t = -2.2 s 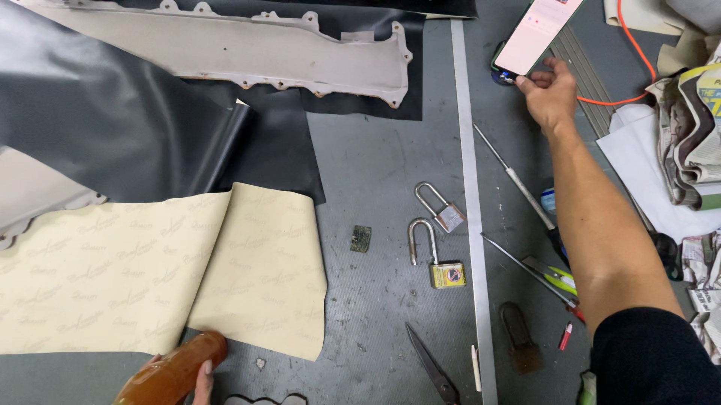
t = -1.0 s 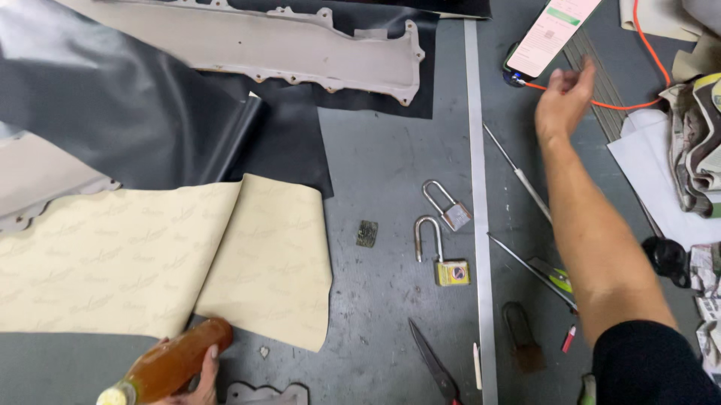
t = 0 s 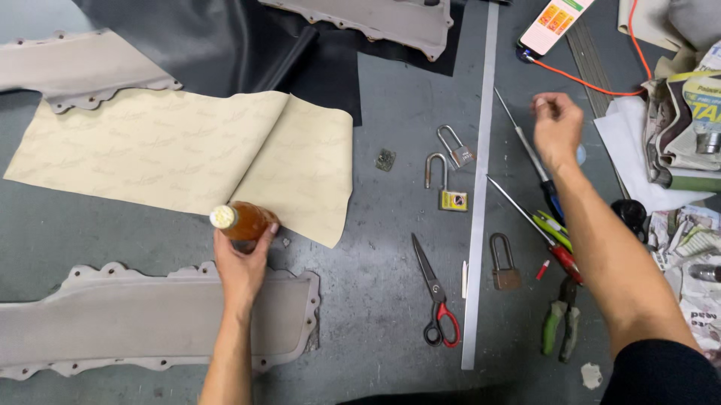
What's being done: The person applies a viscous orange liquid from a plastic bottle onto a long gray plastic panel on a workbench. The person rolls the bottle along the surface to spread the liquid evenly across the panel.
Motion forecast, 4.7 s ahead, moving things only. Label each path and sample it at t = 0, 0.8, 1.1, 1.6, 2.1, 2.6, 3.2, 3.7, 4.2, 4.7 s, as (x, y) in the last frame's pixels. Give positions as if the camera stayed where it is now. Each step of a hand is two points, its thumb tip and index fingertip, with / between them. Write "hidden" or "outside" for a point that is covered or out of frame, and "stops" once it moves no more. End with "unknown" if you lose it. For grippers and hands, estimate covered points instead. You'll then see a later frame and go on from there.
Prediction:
plastic bottle of orange liquid: (244, 220) (233, 246) (236, 256) (239, 229) (236, 225) (229, 230) (229, 230) (201, 223) outside outside
long gray plastic panel: (124, 321) (124, 321) (124, 321) (124, 321) (124, 321) (124, 321) (124, 321) (32, 347) (63, 317) (26, 321)
left hand: (272, 227)/(240, 212) (265, 248)/(227, 227) (270, 260)/(237, 237) (270, 235)/(237, 216) (265, 239)/(232, 219) (248, 335)/(236, 318) outside/(49, 397) outside outside outside
right hand: (539, 98)/(536, 98) (530, 54)/(546, 55) (532, 50)/(548, 55) (535, 75)/(535, 79) (447, 255)/(442, 275) (405, 307)/(405, 305) (267, 272)/(228, 291) (222, 212)/(209, 205) outside/(8, 263) outside

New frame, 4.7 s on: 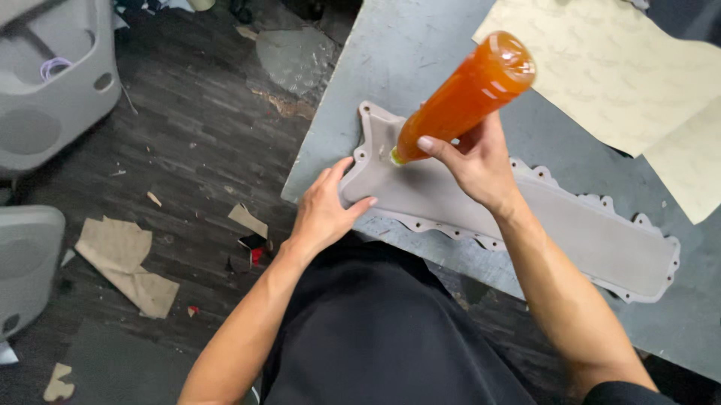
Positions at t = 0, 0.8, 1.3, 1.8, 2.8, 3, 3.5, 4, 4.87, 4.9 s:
plastic bottle of orange liquid: (464, 98) (381, 103) (385, 110) (384, 100) (390, 81) (394, 115) (386, 126) (395, 121) (408, 63) (409, 66)
right hand: (426, 140)/(451, 91) (370, 147)/(381, 95) (369, 140)/(386, 82) (370, 130)/(385, 84) (373, 125)/(392, 80) (374, 142)/(391, 94) (372, 154)/(383, 111) (381, 155)/(398, 104) (385, 102)/(413, 47) (385, 104)/(413, 48)

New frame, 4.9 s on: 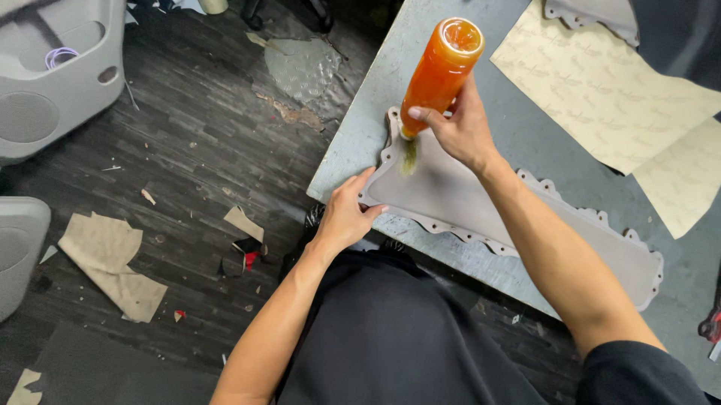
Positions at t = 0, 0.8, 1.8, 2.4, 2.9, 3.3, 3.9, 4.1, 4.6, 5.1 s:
plastic bottle of orange liquid: (440, 77) (441, 137) (529, 201) (486, 233) (475, 235) (482, 217) (448, 130) (449, 156) (509, 231) (483, 221)
long gray plastic panel: (509, 216) (519, 218) (523, 221) (532, 213) (528, 213) (521, 215) (517, 214) (515, 214) (528, 210) (526, 210)
left hand: (385, 210)/(373, 168) (391, 217)/(380, 162) (394, 218)/(391, 176) stops
right hand: (412, 111)/(441, 59) (407, 166)/(436, 127) (488, 202)/(518, 183) (443, 224)/(485, 206) (445, 210)/(481, 193) (439, 207)/(477, 182) (414, 167)/(424, 142) (420, 196)/(430, 167) (458, 225)/(494, 209) (443, 207)/(474, 186)

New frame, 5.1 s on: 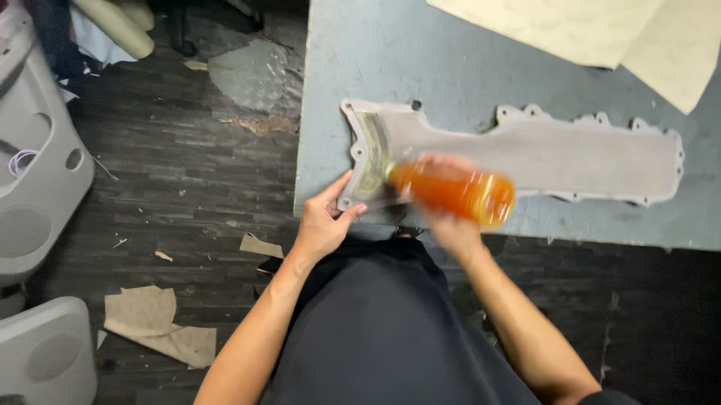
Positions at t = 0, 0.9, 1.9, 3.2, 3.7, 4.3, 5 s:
plastic bottle of orange liquid: (453, 191) (391, 144) (375, 120) (349, 117) (384, 98) (364, 96) (379, 25)
left hand: (365, 206)/(354, 169) (362, 206)/(353, 168) (359, 210)/(341, 164) (360, 208)/(335, 160) (356, 206)/(346, 166) (357, 204)/(354, 170) (358, 204)/(356, 170)
right hand: (410, 187)/(431, 159) (370, 180)/(378, 148) (349, 173)/(352, 138) (344, 169)/(342, 126) (361, 144)/(365, 114) (348, 141)/(350, 100) (349, 76)/(359, 44)

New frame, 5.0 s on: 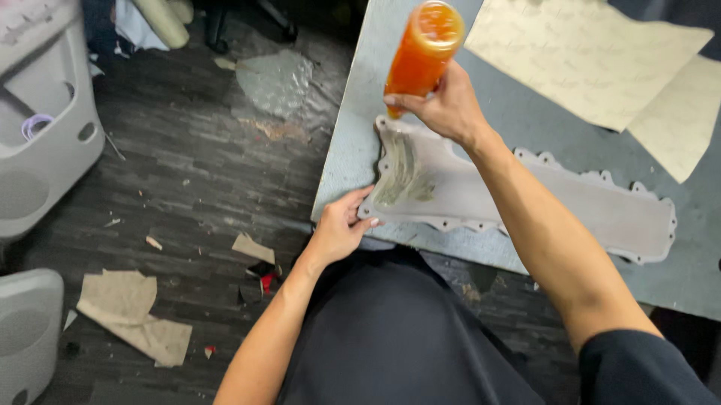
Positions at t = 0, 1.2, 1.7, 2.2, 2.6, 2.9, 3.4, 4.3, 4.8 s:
plastic bottle of orange liquid: (420, 57) (416, 73) (392, 122) (447, 125) (492, 124) (475, 99) (447, 136) (518, 110) (513, 107)
long gray plastic panel: (513, 201) (517, 207) (521, 197) (524, 193) (524, 193) (523, 190) (521, 198) (529, 186) (531, 195)
right hand: (387, 98)/(399, 72) (399, 113)/(410, 72) (403, 165)/(411, 106) (425, 150)/(435, 111) (440, 139)/(456, 114) (434, 133)/(446, 108) (421, 152)/(429, 117) (465, 134)/(480, 105) (468, 137)/(481, 112)

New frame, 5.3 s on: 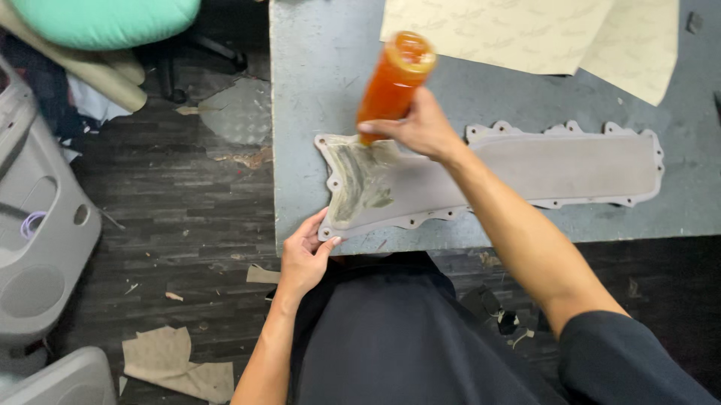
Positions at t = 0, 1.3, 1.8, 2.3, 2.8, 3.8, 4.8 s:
plastic bottle of orange liquid: (393, 87) (444, 98) (388, 89) (408, 130) (434, 129) (452, 135) (433, 196)
long gray plastic panel: (477, 172) (472, 171) (473, 170) (473, 173) (474, 172) (493, 169) (481, 170)
right hand: (372, 131)/(379, 102) (409, 126)/(418, 104) (362, 130)/(372, 103) (383, 165)/(400, 130) (409, 159)/(424, 132) (428, 154)/(442, 131) (416, 194)/(434, 175)

